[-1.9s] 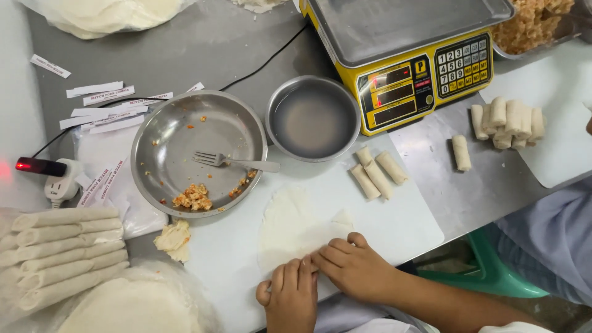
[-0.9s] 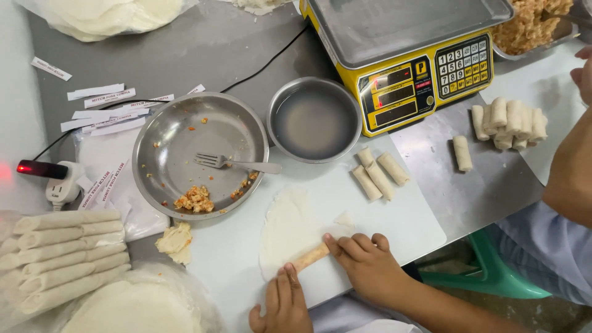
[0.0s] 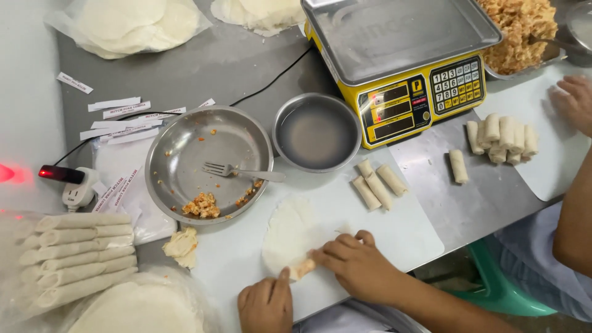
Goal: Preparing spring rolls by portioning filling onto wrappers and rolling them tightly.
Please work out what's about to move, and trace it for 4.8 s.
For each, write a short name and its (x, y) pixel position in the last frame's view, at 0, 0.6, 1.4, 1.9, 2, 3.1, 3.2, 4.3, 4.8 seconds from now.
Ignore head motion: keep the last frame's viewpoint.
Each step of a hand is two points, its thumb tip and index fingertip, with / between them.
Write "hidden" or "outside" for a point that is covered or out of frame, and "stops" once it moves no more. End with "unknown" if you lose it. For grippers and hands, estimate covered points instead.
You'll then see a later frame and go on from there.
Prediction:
spring roll wrapper with filling: (296, 259) (296, 248) (294, 248) (310, 245) (311, 246) (305, 246) (305, 244) (305, 243) (303, 239)
left hand: (283, 277)/(288, 271) (309, 272)/(310, 268) (310, 275)/(314, 262) (310, 274)/(311, 258) (310, 273)/(314, 259) (307, 269)/(313, 255) (307, 269)/(313, 257) (328, 281)/(319, 260) (328, 278)/(319, 264)
right hand: (342, 265)/(315, 250) (303, 264)/(280, 245) (293, 251)/(270, 229) (325, 231)/(311, 214) (349, 257)/(339, 245) (326, 261)/(311, 260) (327, 242)/(313, 235) (322, 229)/(309, 224) (329, 171)/(322, 155)

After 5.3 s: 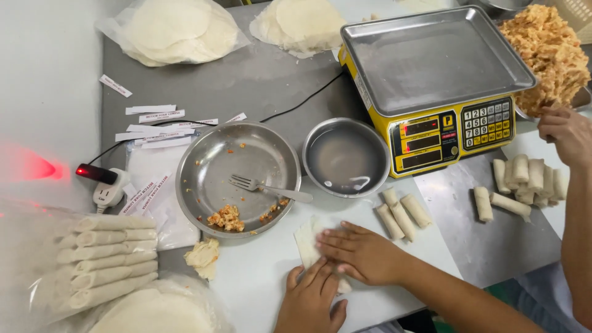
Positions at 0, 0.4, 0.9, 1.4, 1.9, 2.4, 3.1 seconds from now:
spring roll wrapper with filling: (321, 261) (321, 261) (323, 265) (322, 271) (318, 266) (316, 260) (311, 249)
left hand: (344, 303)/(337, 284) (341, 303)/(335, 286) (338, 300)/(333, 280) (329, 304)/(327, 285) (314, 277)/(316, 270) (310, 275)/(313, 261) (303, 262)/(306, 244)
right hand: (337, 267)/(319, 245) (324, 255)/(306, 231) (316, 254)/(297, 233) (337, 303)/(326, 280) (328, 270)/(323, 270) (328, 268)/(320, 260) (328, 251)/(317, 245)

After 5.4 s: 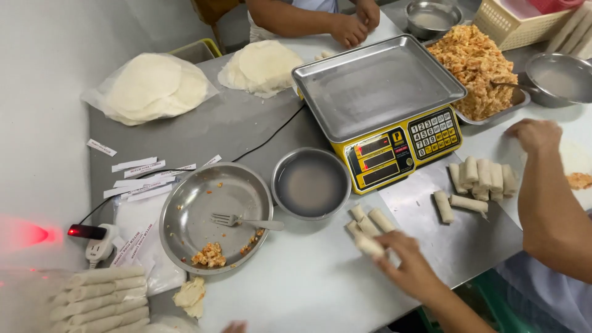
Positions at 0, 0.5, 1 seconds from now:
spring roll wrapper with filling: (369, 246) (384, 234) (385, 226)
right hand: (375, 257)/(371, 242) (382, 256)/(373, 246) (363, 292)/(350, 289)

